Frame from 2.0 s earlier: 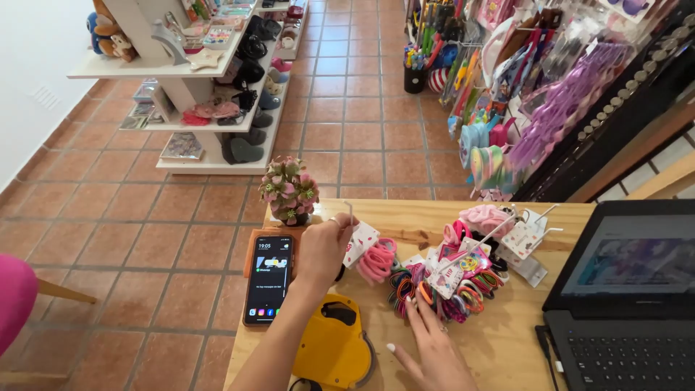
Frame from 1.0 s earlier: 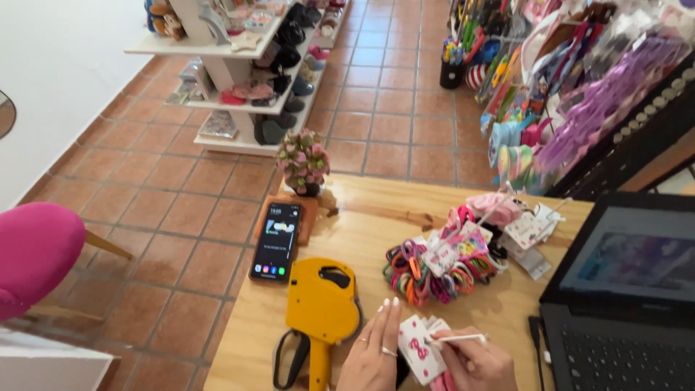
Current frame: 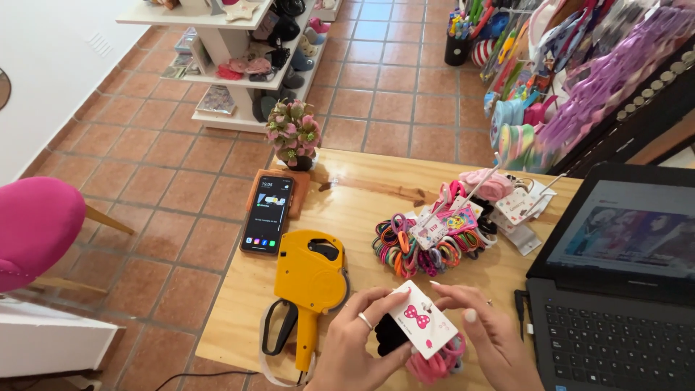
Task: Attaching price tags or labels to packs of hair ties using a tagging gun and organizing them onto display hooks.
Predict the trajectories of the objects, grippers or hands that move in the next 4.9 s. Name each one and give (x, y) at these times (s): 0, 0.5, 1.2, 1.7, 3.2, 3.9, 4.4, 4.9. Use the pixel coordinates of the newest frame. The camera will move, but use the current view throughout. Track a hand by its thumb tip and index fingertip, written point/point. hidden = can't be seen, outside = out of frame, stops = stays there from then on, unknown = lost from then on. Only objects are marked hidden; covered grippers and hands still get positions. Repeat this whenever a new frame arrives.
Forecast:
black hair ties on bow card: (410, 326) (366, 341) (322, 306) (291, 261) (287, 239) (309, 260) (369, 294) (357, 290)
pink hair ties on bow card: (437, 356) (437, 356) (437, 356) (437, 356) (417, 324) (421, 316) (427, 321) (435, 337)
white display hook with hair tie packs: (452, 337) (452, 337) (452, 337) (452, 337) (413, 277) (421, 272) (436, 278) (442, 298)
left hand: (410, 343)/(407, 293) (372, 310)/(399, 290) (346, 294)/(369, 271) (315, 284)/(323, 250) (372, 307)/(348, 257) (341, 306)/(330, 275) (402, 361)/(391, 307) (417, 332)/(430, 300)
right hand: (469, 312)/(434, 285) (462, 311)/(428, 271) (403, 266)/(400, 270) (428, 291)/(420, 277) (438, 297)/(437, 293) (447, 292)/(441, 290) (455, 297)/(452, 295) (440, 338)/(440, 309)

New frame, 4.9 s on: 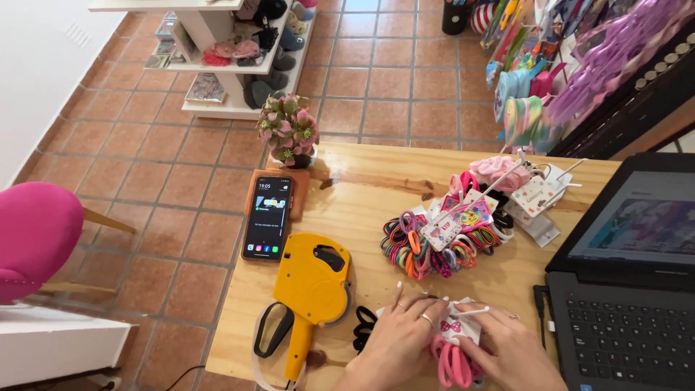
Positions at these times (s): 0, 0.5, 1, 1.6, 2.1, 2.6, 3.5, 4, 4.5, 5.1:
pink hair ties on bow card: (454, 345) (462, 345) (493, 347) (402, 390) (363, 359) (330, 338) (370, 324) (364, 348) (383, 343) (373, 355)
pink hair ties on doll card: hidden hidden hidden (455, 346) (455, 346) (455, 346) (455, 346) (455, 346) (455, 346) (479, 349)
white display hook with hair tie packs: (463, 312) (458, 316) (450, 324) stops
left hand: (434, 338)/(445, 304) (456, 350)/(450, 290) (294, 218)/(249, 180) (291, 217)/(247, 178) (351, 326)/(364, 282) (337, 315)/(340, 276) (313, 350)/(370, 308) (366, 325)/(373, 284) (375, 307)/(385, 266) (447, 345)/(457, 294)
right hand: (457, 341)/(456, 311) (473, 354)/(466, 304) (522, 333)/(517, 289) (433, 371)/(424, 349) (403, 331)/(404, 298) (362, 343)/(367, 287) (413, 310)/(397, 296) (398, 364)/(381, 325) (469, 337)/(474, 310) (466, 339)/(486, 300)

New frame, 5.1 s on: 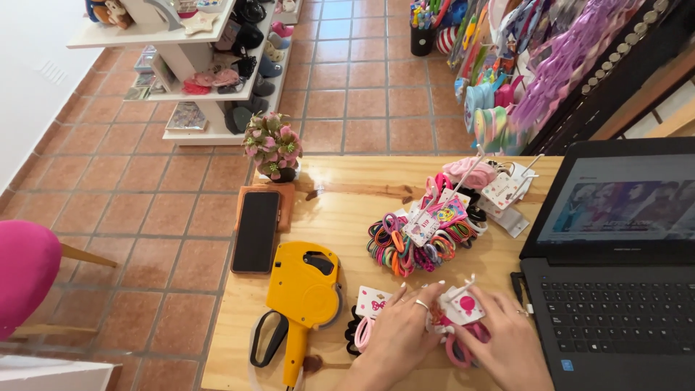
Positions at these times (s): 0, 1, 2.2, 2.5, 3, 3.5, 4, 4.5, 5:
pink hair ties on doll card: (462, 320) (443, 350) (362, 304) (369, 301) (334, 310) (355, 316) (364, 315) (366, 321) (359, 333)
left hand: (438, 335)/(442, 285) (421, 338)/(405, 275) (343, 277)/(343, 268) (369, 280)/(366, 265) (371, 288)/(376, 269) (385, 300)/(388, 285) (394, 311)/(394, 290) (402, 305)/(400, 287) (394, 312)/(399, 291)
right hand: (455, 328)/(469, 289) (471, 299)/(476, 263) (411, 291)/(398, 275) (403, 291)/(389, 283) (392, 297)/(378, 283) (400, 305)/(399, 316) (406, 307)/(402, 334) (414, 304)/(407, 328) (412, 312)/(408, 344)

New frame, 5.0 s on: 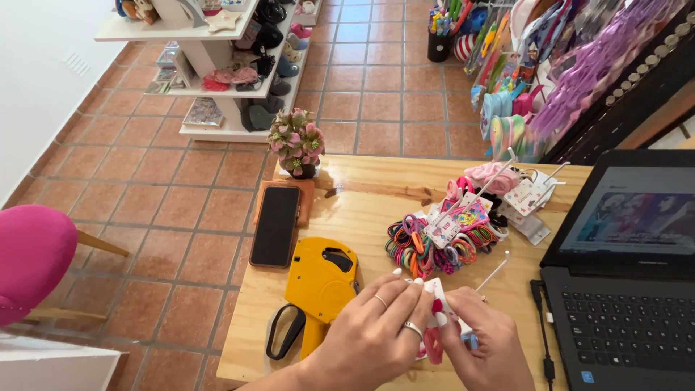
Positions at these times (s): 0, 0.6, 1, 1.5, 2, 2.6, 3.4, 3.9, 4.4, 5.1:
pink hair ties on doll card: (432, 318) (428, 320) (430, 333) (433, 340) (433, 331) (433, 340) (434, 344) (432, 347) (428, 350) (458, 346)
left hand: (426, 311)/(430, 290) (424, 316)/(421, 305) (424, 310)/(437, 298) (423, 324)/(433, 306) (424, 327)/(422, 304) (425, 316)/(429, 307) (420, 331)/(424, 319) (417, 336)/(426, 319) (410, 325)/(414, 319) (359, 307)/(364, 302)
right hand: (442, 313)/(436, 345) (436, 315)/(427, 332) (443, 320)/(419, 309) (435, 334)/(419, 306) (429, 325)/(414, 317) (430, 332)/(414, 311) (436, 340)/(422, 329) (436, 341)/(421, 324) (435, 350)/(413, 323) (463, 348)/(462, 320)

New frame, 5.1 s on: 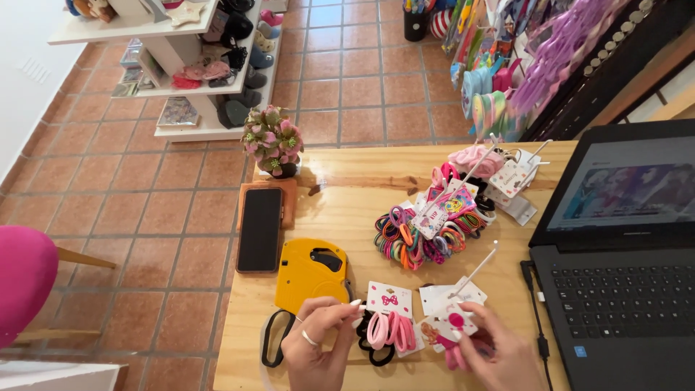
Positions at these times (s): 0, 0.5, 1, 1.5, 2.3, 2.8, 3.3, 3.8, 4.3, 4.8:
pink hair ties on doll card: (454, 336) (440, 333) (440, 328) (440, 328) (440, 328) (440, 328) (440, 328) (440, 328) (433, 335) (437, 334)
left hand: (350, 314)/(354, 309) (391, 329)/(389, 321) outside/(437, 332) (424, 344)/(420, 301) (429, 364)/(417, 344) (408, 362)/(391, 346) (415, 342)/(424, 347) (342, 320)/(326, 323) (245, 313)/(241, 299) (245, 309)/(239, 298)
right hand: (460, 337)/(456, 310) (444, 340)/(453, 321) (449, 366)/(454, 358) (535, 342)/(535, 343) (421, 367)/(432, 362) (415, 343)/(403, 334) (432, 341)/(414, 319) (512, 335)/(507, 328) (461, 324)/(460, 308) (454, 322)/(452, 301)

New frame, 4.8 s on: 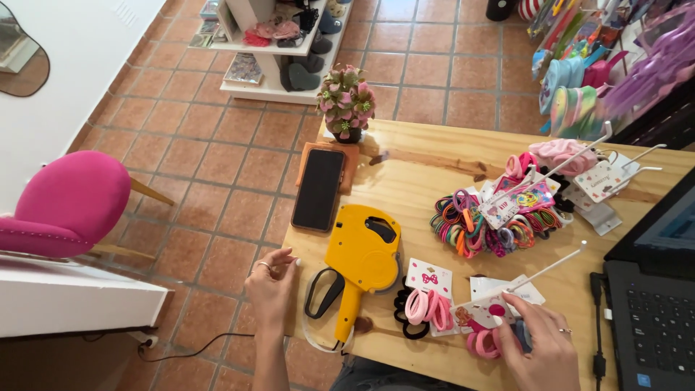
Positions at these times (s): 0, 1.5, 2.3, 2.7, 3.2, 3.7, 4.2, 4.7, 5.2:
yellow price label gun: (362, 256) (362, 256) (362, 256) (362, 256) (362, 256) (361, 258) (367, 273) (387, 319) (397, 285)
pink hair ties on bow card: (428, 292) (443, 299) (449, 309) (438, 273) (438, 273) (438, 273) (438, 273) (438, 273) hidden
pink hair ties on doll card: (484, 326) (572, 339) (549, 325) (564, 334) (471, 313) stops
left hand: (296, 261)/(292, 250) (431, 319)/(427, 323) (433, 322)/(422, 320) (360, 293)/(356, 277) (361, 304)/(317, 254) (363, 304)/(318, 249) (370, 330)/(319, 296) (343, 279)/(411, 243) (425, 329)/(388, 222)
right hand: (504, 319)/(506, 298) (629, 340)/(625, 326) (609, 333)/(609, 326) (621, 344)/(628, 339) (490, 345)/(497, 333) (398, 327)/(400, 292) (407, 269)/(409, 240) (422, 277)/(378, 275) (429, 308)/(450, 249)

